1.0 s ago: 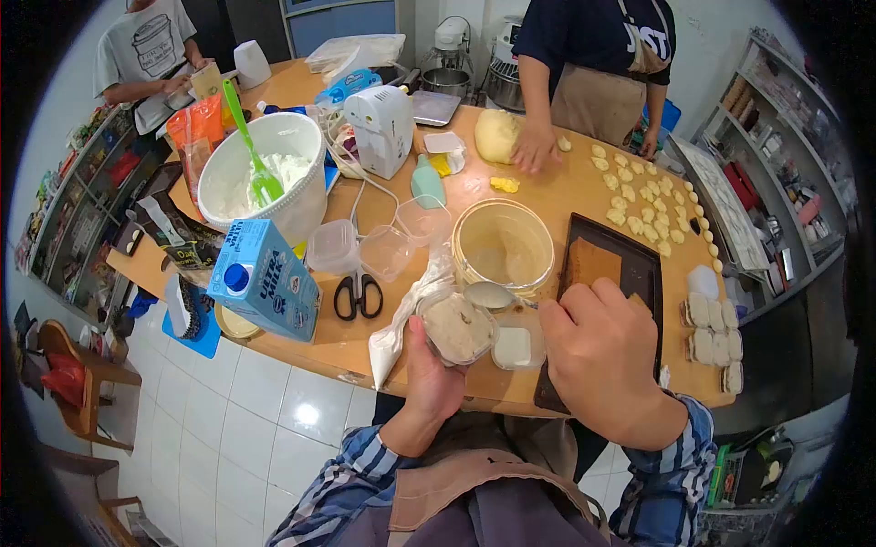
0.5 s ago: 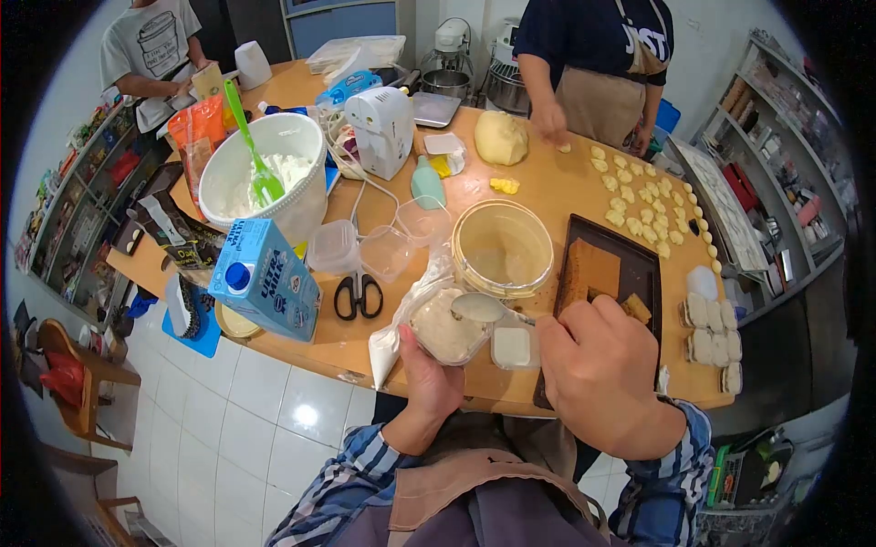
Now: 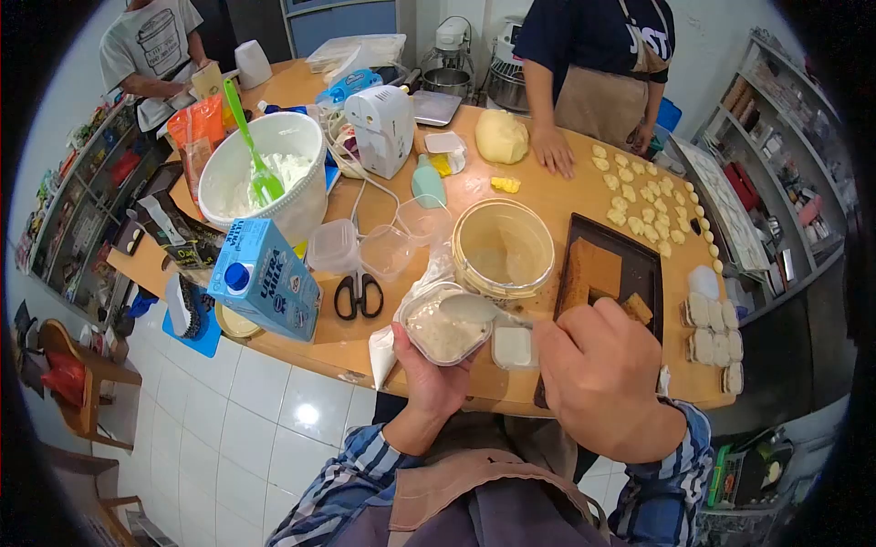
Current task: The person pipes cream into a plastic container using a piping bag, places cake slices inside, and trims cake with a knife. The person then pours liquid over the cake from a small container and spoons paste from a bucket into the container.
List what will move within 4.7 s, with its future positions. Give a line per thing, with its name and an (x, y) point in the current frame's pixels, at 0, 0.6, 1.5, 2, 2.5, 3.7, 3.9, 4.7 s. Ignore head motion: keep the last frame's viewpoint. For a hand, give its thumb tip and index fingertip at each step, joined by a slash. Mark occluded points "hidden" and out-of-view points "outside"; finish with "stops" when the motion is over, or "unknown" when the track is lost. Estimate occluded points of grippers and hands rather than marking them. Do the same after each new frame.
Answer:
small clear plastic container with beige paste: (446, 325) (446, 325) (444, 324) (445, 325) (453, 328) (466, 337) (471, 340) (478, 343)
metal spoon: (493, 313) (492, 304) (494, 295) (492, 290) (486, 296) (495, 316) (500, 315) (511, 312)
left hand: (387, 321)/(440, 292) (387, 321)/(440, 291) (387, 329)/(430, 291) (383, 327)/(431, 292) (395, 321)/(457, 299) (417, 315)/(482, 307) (429, 315)/(493, 313) (442, 314)/(507, 324)
right hand: (555, 365)/(554, 337) (551, 355)/(555, 339) (541, 348)/(547, 330) (546, 347)/(547, 321) (538, 350)/(540, 323) (550, 365)/(548, 332) (554, 365)/(555, 332) (563, 350)/(568, 333)

